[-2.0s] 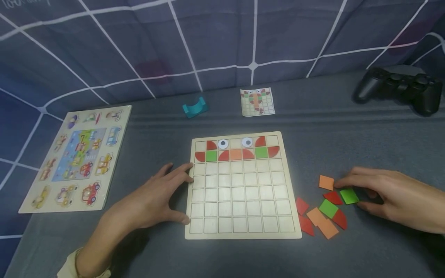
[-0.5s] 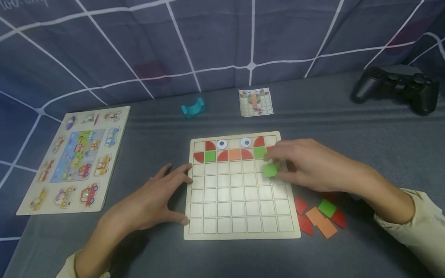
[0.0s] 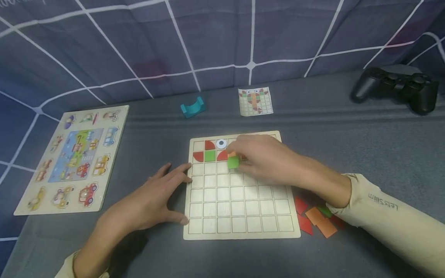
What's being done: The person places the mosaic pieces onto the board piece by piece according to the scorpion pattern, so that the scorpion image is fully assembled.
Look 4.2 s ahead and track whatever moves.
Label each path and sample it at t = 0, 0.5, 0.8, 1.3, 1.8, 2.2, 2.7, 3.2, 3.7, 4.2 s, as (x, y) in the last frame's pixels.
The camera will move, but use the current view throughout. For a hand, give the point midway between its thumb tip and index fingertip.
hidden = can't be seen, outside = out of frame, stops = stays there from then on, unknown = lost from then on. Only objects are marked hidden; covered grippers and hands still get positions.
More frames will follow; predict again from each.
green square tile: (234, 162) (223, 166) stops
orange square tile: hidden hidden hidden hidden hidden hidden (325, 180) (326, 181) (316, 176) (275, 175)
right hand: (230, 163) (221, 167) (221, 168) (223, 168) (255, 176) (286, 185) (321, 184) (323, 184) (314, 181) (273, 179)

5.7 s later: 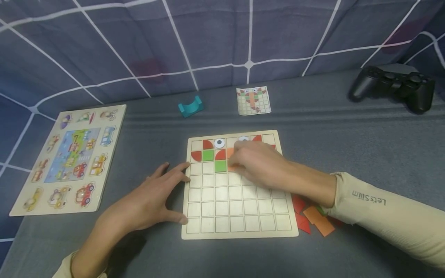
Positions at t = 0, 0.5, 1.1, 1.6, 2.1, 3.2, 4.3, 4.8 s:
green square tile: (324, 208) (324, 208) (324, 208) (324, 208) (324, 208) (321, 198) (276, 175) (249, 164)
right hand: (231, 172) (234, 170) (247, 172) (289, 192) (312, 212) (316, 205) (275, 178) (248, 164)

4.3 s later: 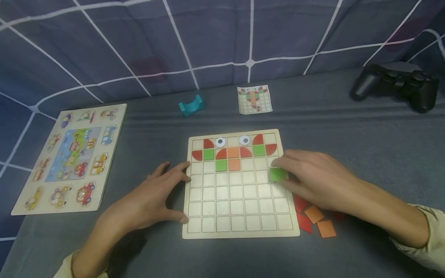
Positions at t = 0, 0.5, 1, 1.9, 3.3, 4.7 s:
green square tile: (277, 175) (250, 164) stops
red quarter-circle tile: (299, 204) (299, 204) (299, 204) (299, 204) (299, 204) (286, 184)
right hand: (276, 177) (248, 164) (249, 165) (249, 168) (291, 202) (281, 187)

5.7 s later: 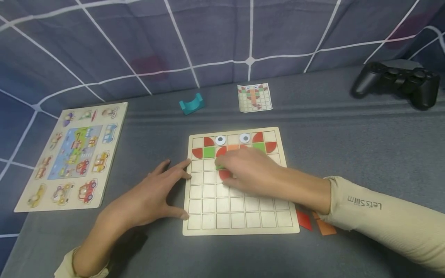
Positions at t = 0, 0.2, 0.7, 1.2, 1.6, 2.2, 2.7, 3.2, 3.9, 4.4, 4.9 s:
orange square tile: (316, 215) (316, 215) (316, 215) (316, 215) (316, 215) (316, 215) (316, 215) (316, 215) (318, 210) (322, 201) (322, 200)
right hand: (219, 176) (220, 177) (222, 176) (223, 179) (223, 178) (252, 185) (295, 208) (314, 212) (312, 210) (312, 206) (320, 205)

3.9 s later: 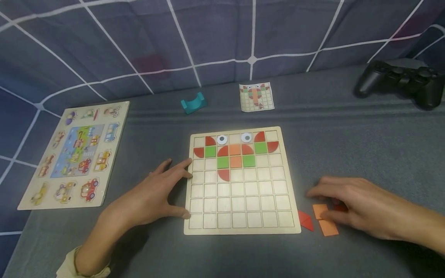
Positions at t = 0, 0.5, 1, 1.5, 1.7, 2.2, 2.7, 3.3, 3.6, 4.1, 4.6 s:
orange square tile: (321, 211) (324, 202) (324, 201) (298, 189) (281, 184) (243, 175) (236, 175) stops
right hand: (313, 211) (314, 206) (322, 206) (297, 196) (278, 190) (245, 178) (238, 177) (236, 177) (237, 178) (244, 175) (280, 181)

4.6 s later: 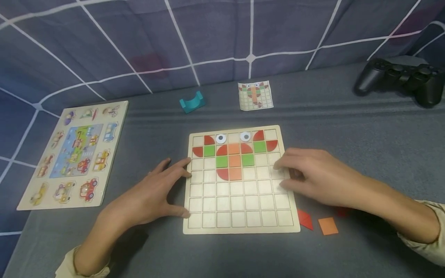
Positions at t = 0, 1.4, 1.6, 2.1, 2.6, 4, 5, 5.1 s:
red quarter-circle tile: hidden (331, 190) (331, 188) (329, 190) (307, 186) (247, 173) stops
right hand: (278, 180) (329, 196) (325, 194) (322, 195) (300, 193) (244, 171) stops

